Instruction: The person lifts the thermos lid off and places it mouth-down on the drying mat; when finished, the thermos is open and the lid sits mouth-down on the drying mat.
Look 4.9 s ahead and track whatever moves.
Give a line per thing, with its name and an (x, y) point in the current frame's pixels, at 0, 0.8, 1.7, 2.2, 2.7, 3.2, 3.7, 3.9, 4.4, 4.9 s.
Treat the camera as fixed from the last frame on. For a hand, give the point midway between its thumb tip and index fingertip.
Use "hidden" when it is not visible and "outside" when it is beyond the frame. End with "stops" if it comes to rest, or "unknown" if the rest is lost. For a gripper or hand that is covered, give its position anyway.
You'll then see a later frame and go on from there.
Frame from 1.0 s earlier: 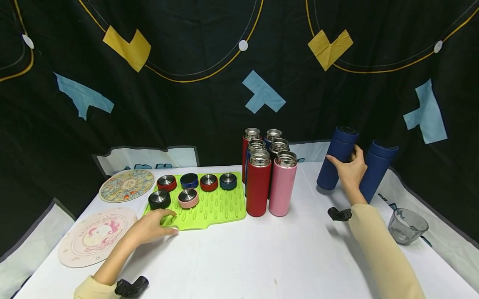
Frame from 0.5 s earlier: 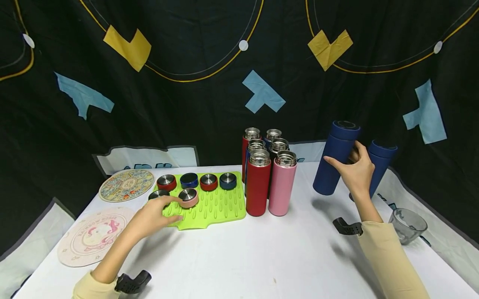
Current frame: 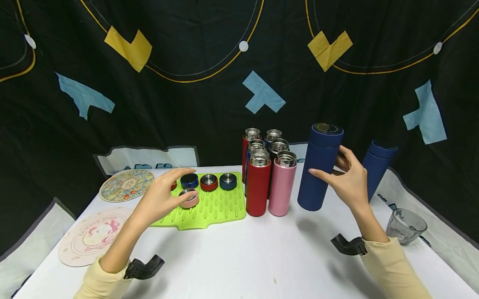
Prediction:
navy blue thermos body: (317, 176) (267, 195) (264, 204) (272, 206) (273, 201) stops
navy blue thermos lid: (326, 135) (250, 159) (230, 195) (236, 196) (238, 192) stops
left hand: (191, 182) (224, 169) (232, 197) (237, 197) (238, 192) (240, 197) (238, 195) stops
right hand: (317, 157) (255, 178) (243, 202) (249, 203) (251, 201) stops

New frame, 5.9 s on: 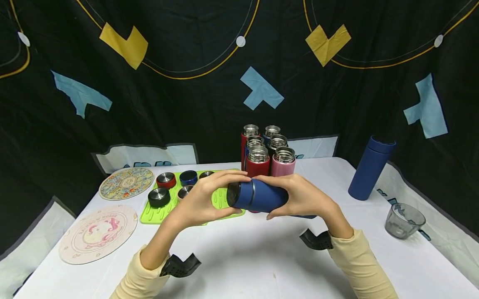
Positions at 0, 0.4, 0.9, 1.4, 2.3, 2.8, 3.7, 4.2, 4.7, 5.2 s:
navy blue thermos body: (274, 199) (271, 194) (275, 199) (271, 195) (273, 196) (274, 189) (291, 183) (310, 173) (321, 159) (312, 154)
navy blue thermos lid: (240, 194) (237, 186) (240, 195) (237, 188) (238, 190) (231, 180) (219, 178) (215, 181) (212, 188) (212, 190)
left hand: (239, 196) (235, 186) (240, 198) (236, 188) (237, 191) (229, 179) (217, 178) (213, 181) (212, 188) (211, 190)
right hand: (254, 199) (253, 195) (254, 199) (253, 196) (254, 197) (258, 190) (277, 178) (298, 166) (315, 146) (308, 141)

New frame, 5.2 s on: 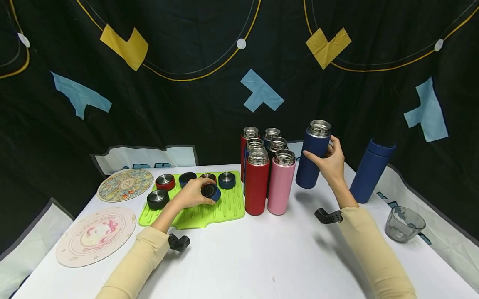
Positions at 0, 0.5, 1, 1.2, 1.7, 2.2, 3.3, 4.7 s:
navy blue thermos body: (312, 156) (303, 158) (298, 159) stops
left hand: (210, 192) (212, 194) (212, 195) (212, 195) (208, 192) (194, 201) (176, 221) (176, 219)
right hand: (308, 143) (300, 145) (294, 148) (292, 149) (292, 151) (295, 155) (335, 165) (367, 165)

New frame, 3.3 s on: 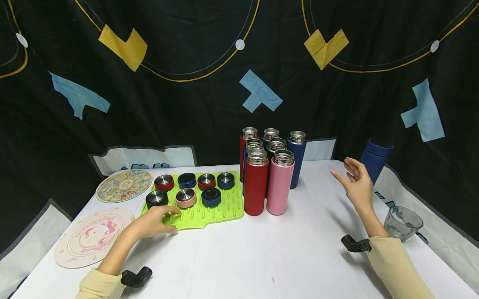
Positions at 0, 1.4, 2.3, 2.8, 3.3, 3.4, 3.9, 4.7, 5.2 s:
navy blue thermos body: (371, 168) (366, 177) (360, 166) (350, 156) (314, 169) (305, 171) (267, 178) (257, 193) (261, 192)
navy blue thermos lid: (379, 148) (381, 148) (382, 136) (370, 122) (320, 129) (308, 131) (251, 144) (224, 188) (226, 187)
left hand: (175, 221) (175, 219) (176, 220) (184, 201) (205, 179) (209, 175) (216, 167) (225, 189) (227, 189)
right hand: (334, 164) (365, 164) (361, 152) (349, 143) (309, 153) (300, 155) (257, 165) (243, 193) (245, 191)

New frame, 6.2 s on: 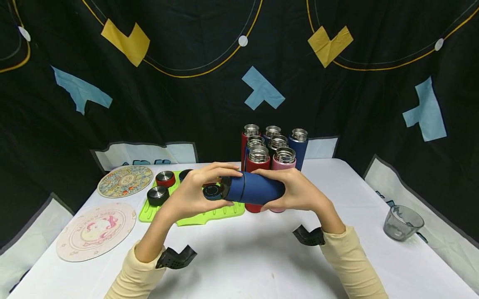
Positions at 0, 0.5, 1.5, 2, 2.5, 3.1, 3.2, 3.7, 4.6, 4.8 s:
navy blue thermos lid: (232, 187) (231, 180) (230, 179) (234, 187) (232, 182) (231, 182) (232, 183) (232, 181) (231, 179) (230, 177)
left hand: (229, 189) (229, 180) (229, 179) (231, 187) (229, 181) (230, 181) (230, 183) (229, 182) (227, 179) (226, 177)

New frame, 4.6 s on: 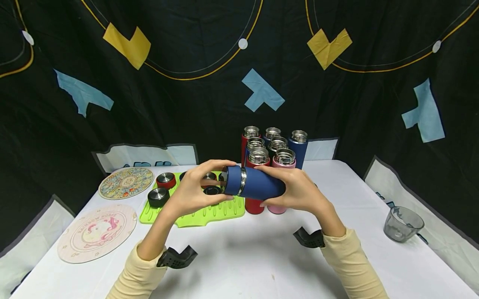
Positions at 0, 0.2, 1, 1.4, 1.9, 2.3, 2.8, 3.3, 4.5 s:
navy blue thermos body: (269, 185) (270, 184) (274, 177) (276, 174) (296, 173) (308, 170) (313, 165) (314, 161) (305, 174)
navy blue thermos lid: (231, 180) (230, 178) (220, 169) (221, 172) (223, 181) (226, 185) (231, 190) (234, 192) (235, 195)
left hand: (227, 180) (226, 178) (216, 169) (218, 172) (220, 181) (224, 185) (230, 189) stops
right hand: (254, 187) (254, 186) (260, 178) (266, 175) (288, 169) (301, 165) (307, 159) (309, 154) (302, 164)

